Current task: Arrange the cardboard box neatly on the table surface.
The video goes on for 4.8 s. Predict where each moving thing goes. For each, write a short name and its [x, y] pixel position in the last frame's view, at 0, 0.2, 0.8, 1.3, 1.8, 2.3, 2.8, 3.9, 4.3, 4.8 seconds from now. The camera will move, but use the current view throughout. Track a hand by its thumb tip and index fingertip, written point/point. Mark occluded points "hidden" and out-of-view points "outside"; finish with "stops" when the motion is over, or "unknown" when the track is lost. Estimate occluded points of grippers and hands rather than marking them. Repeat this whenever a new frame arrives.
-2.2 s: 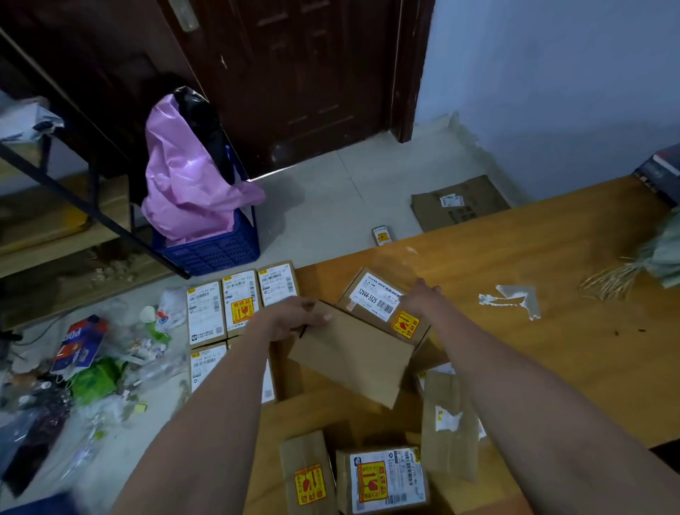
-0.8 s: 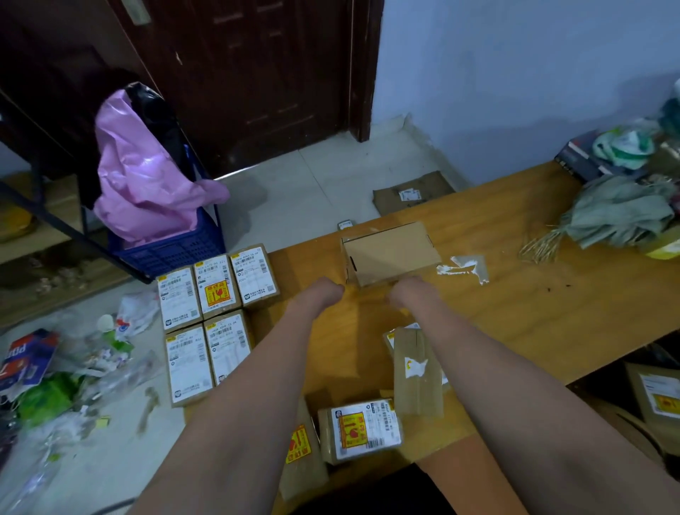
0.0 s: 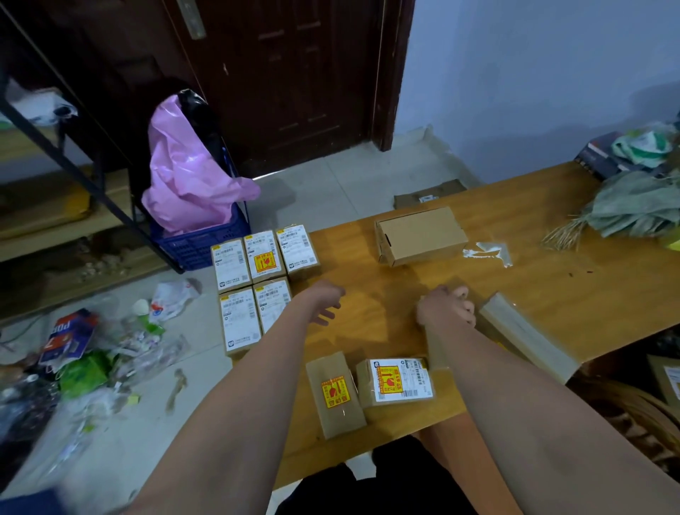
small parcel with white label and torn label patch: [440, 340] [423, 322] [319, 286] [312, 289] [308, 268] [308, 295] [318, 300] [309, 297] stops
left hand: [344, 292]/[338, 293] [337, 289]/[331, 292] [317, 277]/[321, 290] [301, 278]/[280, 265] [298, 283]/[285, 283] [237, 303]/[208, 304] [237, 309]/[222, 313] [230, 302]/[217, 305] [264, 320]/[266, 334] [270, 359]/[276, 367]
right hand: [429, 314]/[448, 299] [397, 293]/[427, 278] [337, 262]/[322, 272] [322, 302]/[321, 279] [303, 276]/[307, 277] [309, 300]/[316, 288] [320, 304]/[332, 300] [316, 275]/[330, 286] [332, 318]/[332, 321] [305, 371]/[338, 339]

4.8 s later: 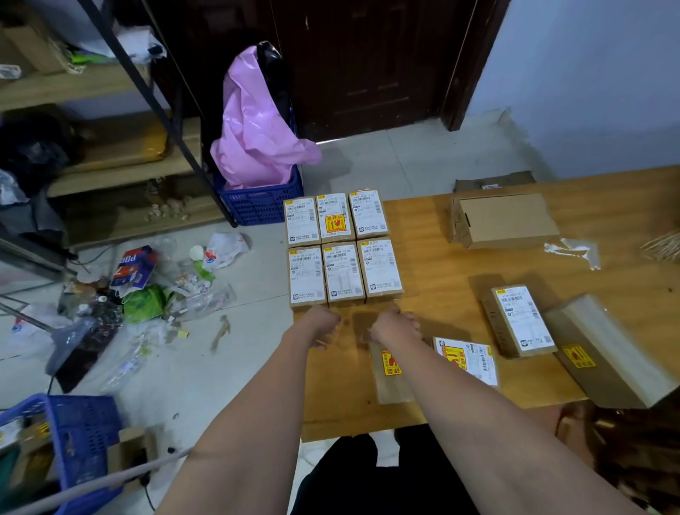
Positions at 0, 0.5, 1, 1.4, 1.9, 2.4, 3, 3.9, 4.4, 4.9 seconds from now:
small parcel with two yellow fragile stickers: [391, 366] [384, 364] [327, 336] [331, 332] [325, 325] [321, 336] [316, 349] [310, 342] stops
left hand: [336, 318]/[340, 326] [325, 318]/[329, 325] [327, 306]/[327, 327] [320, 316]/[325, 330] [310, 326]/[301, 312] [306, 336]/[300, 326] [308, 350]/[302, 348] [298, 351]/[299, 350] [303, 336]/[291, 336] [324, 290]/[327, 297]
right hand: [367, 336]/[400, 312] [355, 344]/[382, 324] [341, 315]/[319, 294] [359, 321]/[326, 286] [345, 315]/[338, 306] [341, 333]/[342, 331] [317, 326]/[330, 323] [322, 338]/[329, 333] [319, 333]/[335, 326] [369, 298]/[371, 302]

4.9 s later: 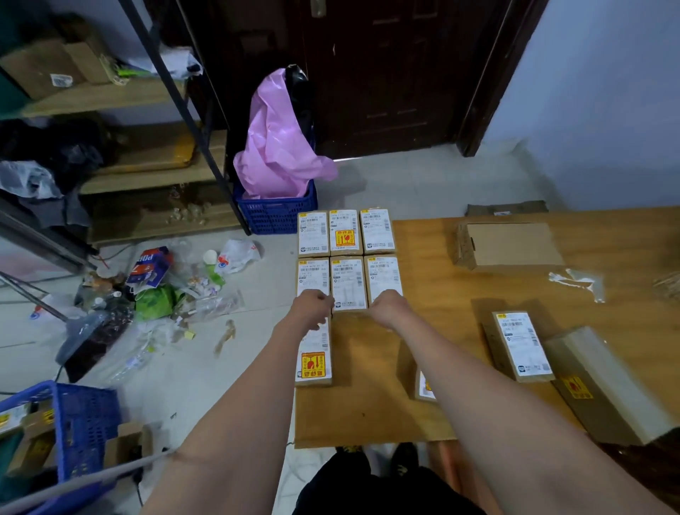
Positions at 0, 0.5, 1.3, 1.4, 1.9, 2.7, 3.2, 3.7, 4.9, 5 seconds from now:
small parcel with label and yellow fragile sticker: [426, 384] [426, 384] [453, 366] [446, 360] [408, 361] [375, 359] [356, 350] stops
left hand: [329, 300]/[331, 307] [414, 346]/[410, 348] [427, 371]/[411, 367] [422, 372]/[408, 368] [376, 357]/[364, 339] [325, 340]/[320, 332] [313, 350]/[285, 329] [313, 348]/[305, 333] [386, 300]/[380, 295] [413, 305]/[409, 304]
right hand: [371, 311]/[373, 315] [453, 357]/[460, 352] [463, 370]/[463, 359] [456, 358]/[462, 340] [425, 343]/[422, 327] [377, 354]/[387, 348] [360, 347]/[367, 344] [357, 341]/[373, 338] [429, 304]/[441, 304] [454, 309]/[465, 305]

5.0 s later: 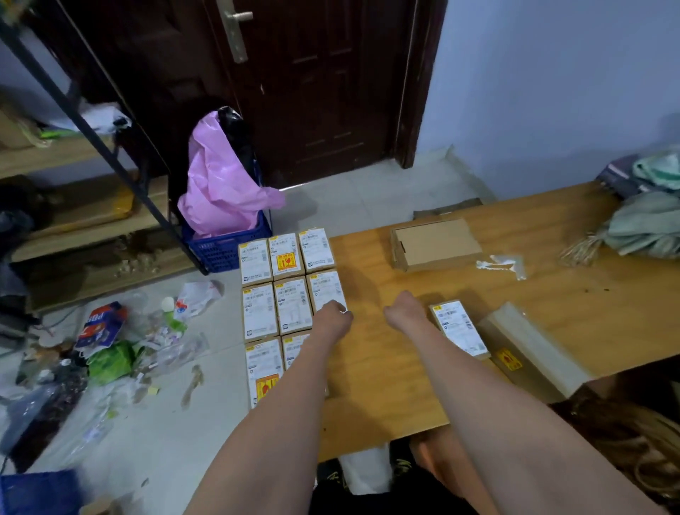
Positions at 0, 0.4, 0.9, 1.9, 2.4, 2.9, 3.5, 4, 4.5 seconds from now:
small parcel with white shipping label: [459, 329] [454, 330] [458, 331] [371, 314] [363, 355] [351, 358] [352, 355] [344, 356] [344, 355]
left hand: [349, 312]/[347, 312] [416, 316]/[409, 317] [407, 318]/[399, 319] [371, 332]/[361, 321] [298, 337]/[293, 333] [280, 360]/[241, 354] [277, 362]/[251, 359] stops
right hand: [388, 309]/[399, 304] [441, 317]/[460, 302] [444, 320]/[457, 290] [369, 311]/[371, 310] [357, 353]/[366, 343] [344, 355]/[361, 349] [347, 350]/[362, 345] [340, 349]/[353, 345] [340, 349]/[352, 343]

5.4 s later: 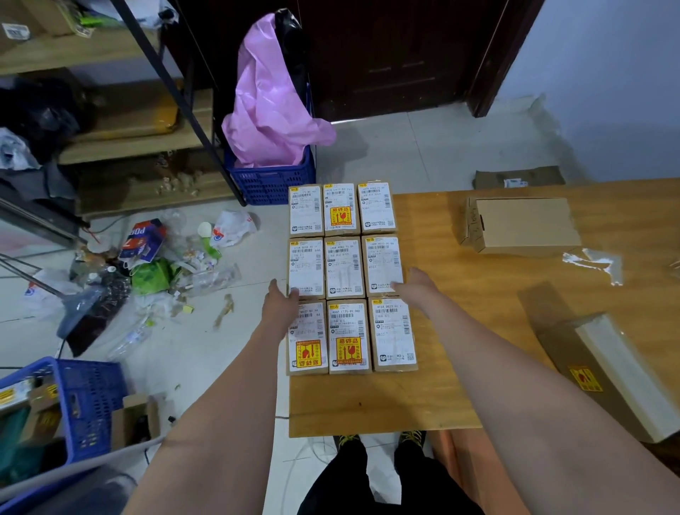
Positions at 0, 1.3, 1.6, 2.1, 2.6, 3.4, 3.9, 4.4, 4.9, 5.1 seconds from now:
small parcel with two yellow fragile stickers: [307, 337] [307, 337] [307, 337] [307, 337] [307, 337] [307, 336] [306, 337] [298, 320] stops
left hand: [295, 289]/[272, 279] [297, 194]/[289, 200] [297, 193]/[296, 209] [293, 202]/[294, 220] [301, 264]/[296, 266] [304, 329]/[295, 329] [301, 328]/[297, 327] [294, 266]/[290, 268] [428, 218]/[425, 222] [473, 213]/[466, 218]
right hand: [393, 284]/[407, 271] [374, 197]/[390, 191] [373, 199]/[390, 200] [388, 196]/[393, 212] [366, 256]/[390, 251] [379, 331]/[396, 323] [378, 325]/[398, 317] [393, 269]/[431, 271] [475, 223]/[497, 233] [523, 217]/[549, 220]

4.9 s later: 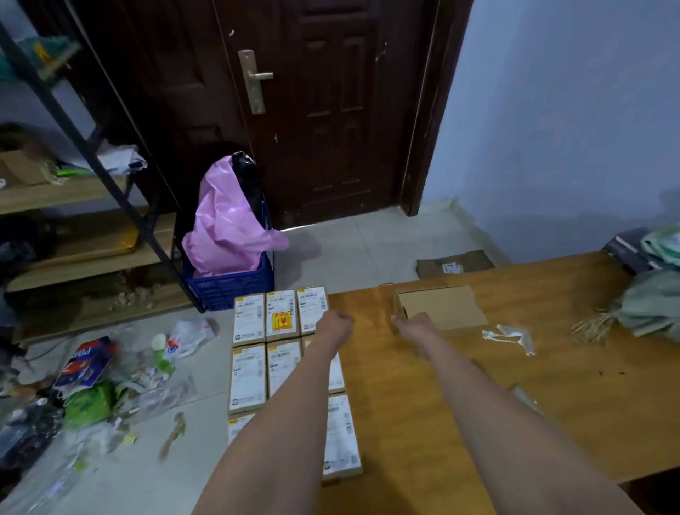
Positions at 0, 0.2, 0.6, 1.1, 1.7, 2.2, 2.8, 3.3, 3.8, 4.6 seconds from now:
flat cardboard box with white label: [443, 309] [443, 309] [441, 309] [455, 311] [425, 287] [392, 305] [378, 303] [373, 302] [376, 299] [367, 311]
left hand: [349, 317]/[349, 321] [387, 308]/[385, 312] [413, 299]/[397, 295] [437, 309]/[419, 301] [402, 300]/[389, 282] [351, 301]/[351, 277] [355, 297]/[334, 286] [346, 289]/[331, 283] [325, 313]/[318, 288] [326, 323]/[318, 290]
right hand: [391, 316]/[414, 322] [430, 306]/[454, 306] [460, 298]/[484, 291] [467, 300]/[483, 307] [458, 293]/[455, 274] [417, 288]/[412, 292] [409, 286]/[407, 285] [397, 290]/[401, 289] [394, 284]/[406, 275] [395, 302]/[400, 299]

